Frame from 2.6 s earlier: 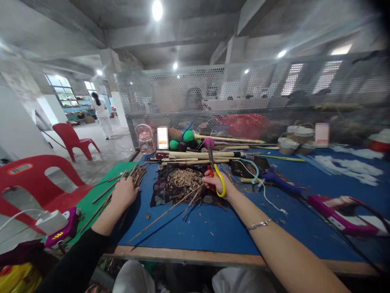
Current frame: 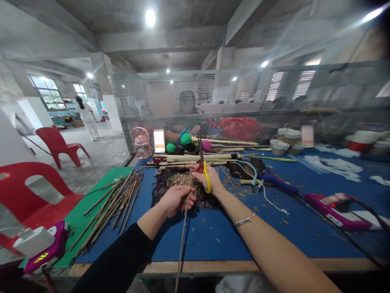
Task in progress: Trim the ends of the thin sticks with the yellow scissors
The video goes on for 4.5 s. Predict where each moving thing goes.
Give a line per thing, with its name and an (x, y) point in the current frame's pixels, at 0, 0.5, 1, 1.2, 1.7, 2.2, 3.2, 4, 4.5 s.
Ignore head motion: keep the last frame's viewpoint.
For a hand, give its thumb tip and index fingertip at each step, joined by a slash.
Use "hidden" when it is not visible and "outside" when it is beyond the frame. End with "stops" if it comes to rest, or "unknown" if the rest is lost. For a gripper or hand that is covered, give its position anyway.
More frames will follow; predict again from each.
yellow-handled scissors: (205, 165) (201, 173) (199, 182) (199, 183) (199, 184) stops
small bunch of thin brown sticks: (185, 213) (180, 210) (190, 213) (195, 213) (194, 213) (193, 214) (193, 216) (192, 217) (189, 216)
left hand: (192, 187)/(195, 191) (185, 181)/(186, 184) (191, 186)/(193, 191) (193, 189)/(196, 193) (192, 189)/(194, 193) (193, 190)/(194, 194) (192, 189)/(193, 194) (191, 191)/(193, 194) (189, 186)/(190, 191)
right hand: (193, 174)/(196, 170) (193, 178)/(203, 184) (189, 188)/(196, 189) (189, 190)/(198, 191) (191, 188)/(198, 188) unknown

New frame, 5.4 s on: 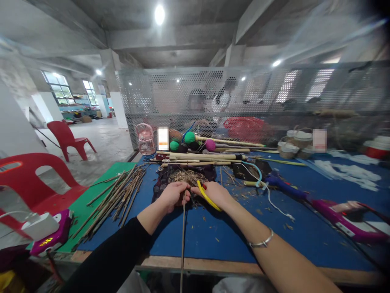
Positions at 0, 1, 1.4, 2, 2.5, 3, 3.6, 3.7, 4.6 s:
small bunch of thin brown sticks: (184, 214) (180, 217) (177, 212) (176, 215) (176, 217) (172, 220) (175, 215) (176, 215) (176, 212)

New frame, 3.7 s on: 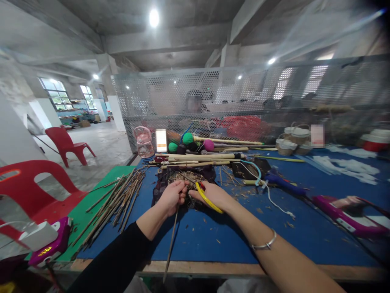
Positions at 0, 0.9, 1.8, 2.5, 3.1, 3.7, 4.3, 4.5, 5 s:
yellow-handled scissors: (199, 188) (201, 184) (197, 191) (201, 187) (198, 192) (201, 176) (208, 172) (202, 178) (198, 185)
small bunch of thin brown sticks: (176, 218) (176, 214) (172, 219) (173, 214) (174, 216) (178, 222) (177, 215) (174, 209) (177, 205)
left hand: (185, 182)/(187, 184) (183, 184)/(185, 184) (185, 186)/(187, 187) (181, 182)/(183, 184) (184, 185)/(186, 187) (194, 193)/(197, 196) (195, 189)/(195, 196) (186, 181)/(186, 186) (184, 177)/(185, 182)
right hand: (190, 193)/(199, 190) (193, 189)/(203, 191) (190, 196)/(201, 197) (192, 192)/(202, 192) (190, 197)/(200, 197) (190, 185)/(195, 186) (195, 180)/(201, 178) (193, 184)/(200, 185) (190, 192)/(197, 188)

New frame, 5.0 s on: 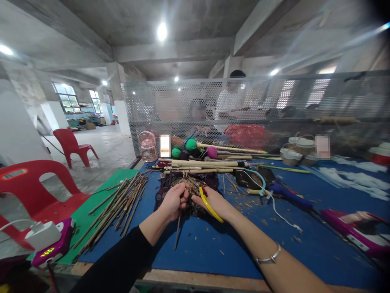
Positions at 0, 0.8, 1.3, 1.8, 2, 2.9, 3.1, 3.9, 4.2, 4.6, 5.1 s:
small bunch of thin brown sticks: (180, 212) (181, 221) (180, 219) (180, 218) (178, 221) (180, 217) (178, 220) (184, 211) stops
left hand: (187, 184)/(188, 189) (189, 190)/(189, 193) (187, 186)/(189, 191) (189, 187)/(188, 193) (188, 191)/(187, 195) (188, 189)/(190, 193) (187, 192)/(189, 196) (188, 190)/(189, 189) (189, 188)/(188, 191) stops
right hand: (193, 199)/(200, 195) (191, 200)/(201, 204) (191, 200)/(200, 198) (191, 201)/(200, 204) (192, 202)/(202, 206) (192, 202)/(202, 202) (192, 204)/(203, 206) (193, 198)/(202, 199) (192, 199)/(202, 202) (192, 200)/(201, 198) (189, 199)/(199, 201)

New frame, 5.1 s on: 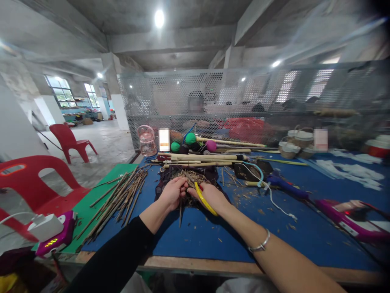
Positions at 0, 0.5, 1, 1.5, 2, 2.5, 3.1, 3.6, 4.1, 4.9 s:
small bunch of thin brown sticks: (181, 203) (179, 204) (186, 202) (191, 202) (189, 202) (193, 201) (192, 200) (193, 200) (190, 199) (189, 192)
left hand: (188, 178)/(185, 183) (186, 179)/(187, 182) (189, 180)/(189, 182) (191, 179)/(189, 183) (191, 180)/(190, 184) (197, 186)/(195, 187) (195, 183)/(193, 185) (194, 182)/(194, 187) (194, 182)/(191, 185) (191, 179)/(187, 184)

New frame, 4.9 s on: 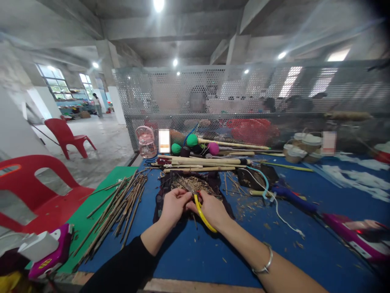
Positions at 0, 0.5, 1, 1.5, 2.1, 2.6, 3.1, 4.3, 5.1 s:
yellow-handled scissors: (197, 200) (201, 201) (199, 190) (198, 197) (199, 197) (198, 199) (198, 201) (199, 199) (199, 197)
small bunch of thin brown sticks: (191, 206) (192, 209) (194, 197) (191, 204) stops
left hand: (193, 193)/(188, 196) (194, 192)/(193, 197) (195, 189)/(196, 193) (192, 193)/(193, 199) (192, 192)/(193, 193) (193, 193)/(193, 198) (194, 194)/(193, 201) (194, 195)/(192, 198) (193, 193)/(193, 197)
right hand: (188, 205)/(198, 201) (192, 209)/(201, 202) (192, 197)/(198, 192) (190, 204)/(199, 199) (191, 201)/(201, 200) (190, 203)/(199, 199) (190, 205)/(199, 199) (191, 204)/(200, 198) (193, 199)/(202, 203)

